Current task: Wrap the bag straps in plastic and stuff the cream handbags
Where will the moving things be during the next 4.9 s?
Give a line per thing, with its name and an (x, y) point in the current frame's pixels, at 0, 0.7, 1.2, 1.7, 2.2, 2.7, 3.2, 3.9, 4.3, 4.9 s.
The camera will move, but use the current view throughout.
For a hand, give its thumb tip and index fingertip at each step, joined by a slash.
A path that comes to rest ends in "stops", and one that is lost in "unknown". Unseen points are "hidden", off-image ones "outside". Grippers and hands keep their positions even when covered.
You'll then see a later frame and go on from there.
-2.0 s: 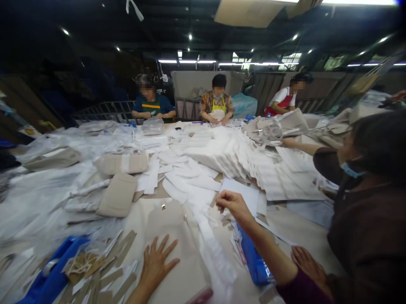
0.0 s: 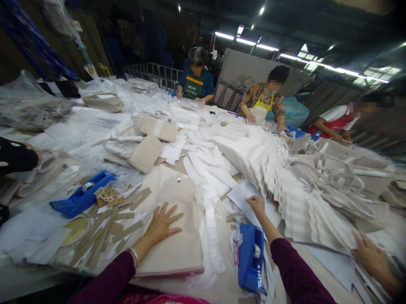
thin white wrapping sheet: hidden hidden hidden hidden hidden (254, 204) (255, 203) (246, 197) (181, 205) (179, 209)
right hand: (246, 199)/(249, 203) (238, 203)/(240, 206) (242, 222)/(227, 213) (229, 201)/(225, 198) (231, 201)/(229, 196) (232, 194)/(234, 197) (231, 196)/(235, 200) (230, 189)/(232, 191) (168, 216)/(169, 216) (181, 214)/(173, 204)

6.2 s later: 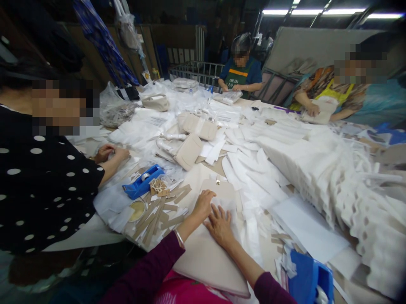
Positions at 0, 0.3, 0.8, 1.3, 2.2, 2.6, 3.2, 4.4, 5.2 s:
cream handbag with metal clasp: (213, 241) (213, 241) (213, 241) (213, 241) (213, 241) (213, 241) (213, 241) (211, 250) (212, 258)
thin white wrapping sheet: (219, 211) (218, 214) (218, 217) (218, 216) (218, 218) (218, 219) (219, 220) (217, 226) (214, 235)
left hand: (206, 203)/(212, 198) (210, 207)/(212, 207) (217, 214)/(212, 205) (217, 214)/(211, 205) (210, 206)/(209, 204) (210, 211)/(215, 210) (217, 228)/(220, 215) (214, 235)/(214, 217) (209, 240)/(202, 207)
right hand: (206, 223)/(206, 210) (219, 215)/(218, 206) (222, 218)/(223, 210) (222, 220)/(224, 210) (223, 217)/(221, 211) (222, 222)/(221, 210) (224, 228)/(224, 219) (213, 223)/(214, 223) (214, 229)/(219, 232)

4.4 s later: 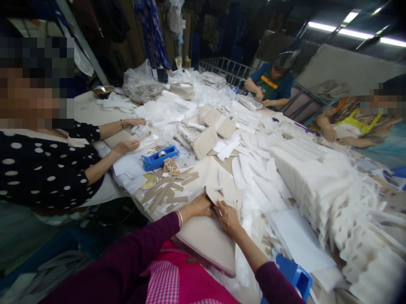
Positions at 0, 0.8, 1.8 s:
thin white wrapping sheet: (219, 211) (214, 218) hidden
left hand: (214, 217)/(217, 204) (209, 221)/(208, 193) (206, 220)/(208, 192)
right hand: (217, 207)/(216, 208) (216, 213)/(220, 217) (213, 214)/(212, 217)

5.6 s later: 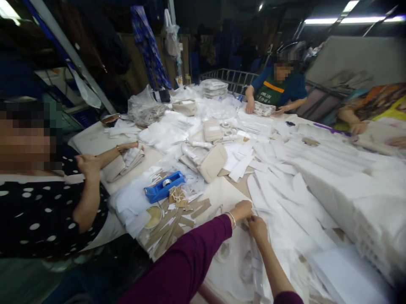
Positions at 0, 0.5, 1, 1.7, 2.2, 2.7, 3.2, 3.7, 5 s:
cream handbag with metal clasp: (235, 263) (227, 261) stops
brown hang tag with string: hidden hidden (178, 200) (175, 189) (193, 196) (235, 220) (290, 237) (261, 227) (260, 218)
left hand: (253, 214)/(251, 210) (224, 205)/(224, 201) (180, 199)/(182, 195) (176, 182)/(173, 183) (206, 187)/(205, 188) (254, 196)/(252, 195) (263, 191)/(263, 190) unknown
right hand: (250, 217)/(249, 220) (252, 218)/(252, 216) (250, 229)/(246, 225) (242, 225)/(237, 221) (204, 195)/(203, 179) (237, 211)/(233, 206) (284, 212)/(276, 212) (262, 224)/(264, 226) (270, 224)/(263, 216)

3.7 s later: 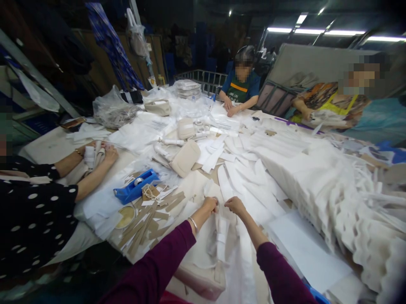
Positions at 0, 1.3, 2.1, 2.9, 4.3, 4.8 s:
brown hang tag with string: (225, 209) (222, 201) (221, 201) (235, 210) hidden hidden
right hand: (226, 206)/(227, 207) (229, 204)/(225, 199) (223, 205)/(222, 205) (233, 211)/(230, 213) unknown

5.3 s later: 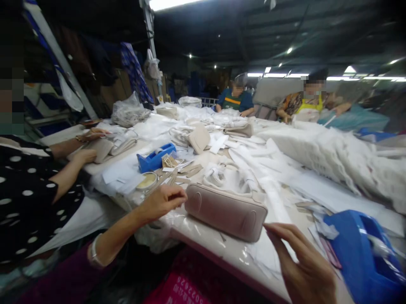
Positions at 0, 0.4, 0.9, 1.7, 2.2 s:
cream handbag with metal clasp: (226, 199) (222, 206) (225, 211) stops
left hand: (182, 206)/(183, 208) (201, 180)/(200, 175) (196, 182)/(196, 174) (191, 186)/(194, 177) (191, 185)/(193, 176)
right hand: (267, 232)/(256, 225) (208, 188)/(208, 192) (200, 187)/(205, 191) (195, 188)/(202, 187) (202, 186)/(200, 188)

